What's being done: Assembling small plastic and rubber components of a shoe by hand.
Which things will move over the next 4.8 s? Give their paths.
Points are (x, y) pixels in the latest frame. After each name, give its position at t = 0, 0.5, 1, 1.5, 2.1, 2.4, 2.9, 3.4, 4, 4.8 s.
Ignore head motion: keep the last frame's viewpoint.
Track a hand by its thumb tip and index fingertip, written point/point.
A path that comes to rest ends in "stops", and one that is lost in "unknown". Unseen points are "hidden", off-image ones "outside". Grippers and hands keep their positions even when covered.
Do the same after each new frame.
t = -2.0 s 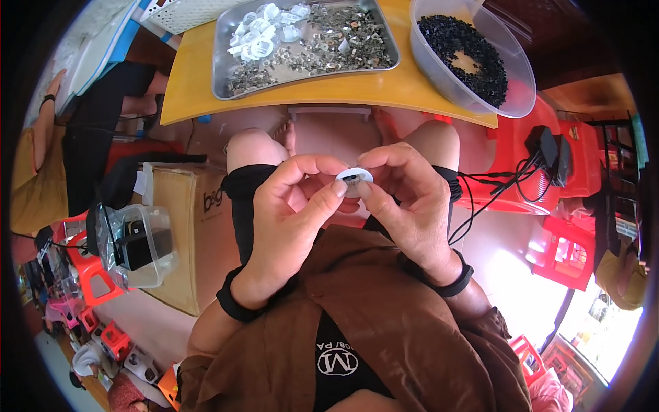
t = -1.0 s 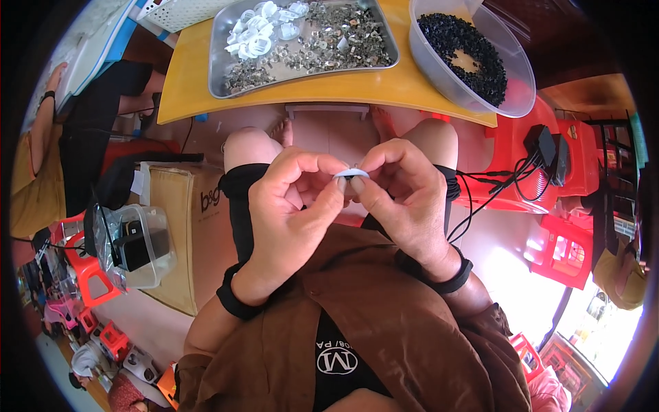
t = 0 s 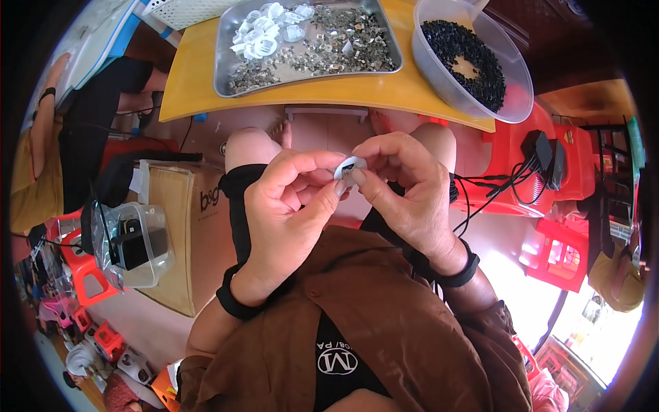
white plastic disc with black insert: (349, 169) (306, 164) (303, 167) (295, 166) (293, 169) (286, 172) (274, 184) (287, 150) (276, 167) (291, 159)
left hand: (341, 184)/(340, 155) (289, 165)/(297, 150) (295, 171)/(286, 165) (283, 173)/(286, 157) (291, 170)/(283, 161) (291, 178)/(281, 166) (280, 184)/(268, 181) (289, 171)/(278, 146) (280, 177)/(264, 163) (289, 179)/(276, 151)
right hand: (358, 174)/(361, 152) (324, 165)/(315, 144) (312, 168)/(314, 154) (307, 164)/(304, 148) (310, 170)/(303, 157) (300, 172)/(294, 158) (286, 183)/(279, 172) (296, 155)/(291, 135) (289, 163)/(269, 152) (300, 157)/(285, 140)

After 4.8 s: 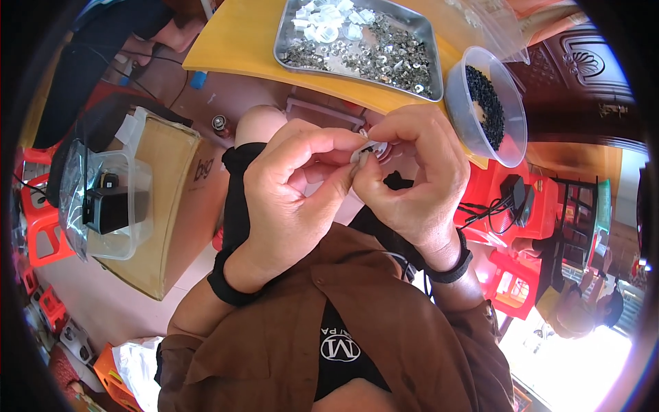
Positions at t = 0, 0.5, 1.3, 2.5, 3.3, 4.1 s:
white plastic disc with black insert: (369, 150) (358, 155) (372, 158) (380, 158) (400, 174) (387, 168)
left hand: (354, 168)/(359, 139) (351, 159)/(351, 140) (370, 169)/(368, 137) (374, 180)/(359, 158) (383, 182)/(383, 173) (388, 175)/(383, 143)
right hand: (370, 151)/(377, 132) (364, 155)/(376, 137) (379, 163)/(386, 138) (385, 167)/(399, 162) (405, 182)/(423, 180) (397, 178)/(404, 153)

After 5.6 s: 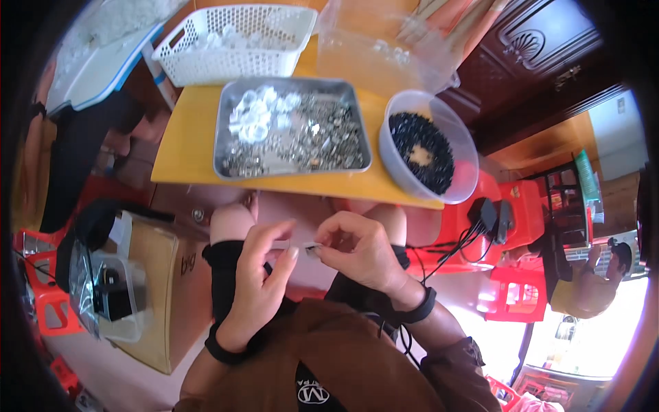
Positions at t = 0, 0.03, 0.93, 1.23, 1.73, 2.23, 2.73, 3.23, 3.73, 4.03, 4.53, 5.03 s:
white slotted plastic disc: hidden hidden hidden (294, 123) (315, 257) (321, 260) (335, 273) (322, 262) (261, 233) (235, 226) (211, 214) (313, 247)
small metal clip: hidden hidden hidden hidden hidden hidden hidden hidden hidden hidden (324, 136) (328, 250)
left hand: (292, 249)/(291, 229) (291, 246)/(287, 221) (274, 240)/(275, 228) (269, 241)/(271, 228) (307, 263)/(303, 234) (317, 262)/(316, 240) (322, 272)/(326, 256) (314, 274)/(317, 244) (250, 242)/(256, 221) (226, 233)/(230, 214) (192, 218)/(212, 196) (303, 256)/(309, 221)
right hand: (324, 250)/(325, 238) (329, 247)/(328, 235) (298, 118)/(290, 111) (306, 127)/(301, 118) (324, 251)/(314, 238) (326, 281)/(326, 242) (344, 285)/(330, 257) (324, 281)/(322, 247) (328, 130)/(323, 125) (326, 137)/(322, 134) (329, 144)/(330, 142) (338, 254)/(339, 252)

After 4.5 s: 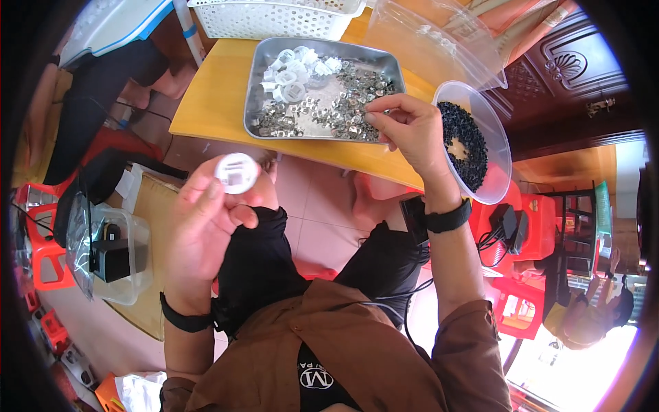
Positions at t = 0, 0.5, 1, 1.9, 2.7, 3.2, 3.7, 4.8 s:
white slotted plastic disc: (236, 173) (345, 224) (362, 255) (350, 254) (363, 263) (357, 261) (354, 253) (364, 261)
small metal clip: (366, 110) (361, 230) (370, 243) (360, 255) (365, 263) hidden hidden hidden
left hand: (213, 175)/(239, 154) (336, 233)/(344, 196) (353, 254)/(365, 229) (352, 259)/(355, 243) (357, 276)/(366, 242) (354, 269)/(362, 250) (350, 261)/(355, 242) (365, 266)/(368, 250)
right hand: (370, 119)/(371, 117) (369, 235)/(375, 233) (372, 261)/(384, 253) (377, 267)/(376, 248) (375, 261)/(381, 259) (368, 267)/(375, 256) (364, 270)/(363, 252) (368, 268)/(377, 256)

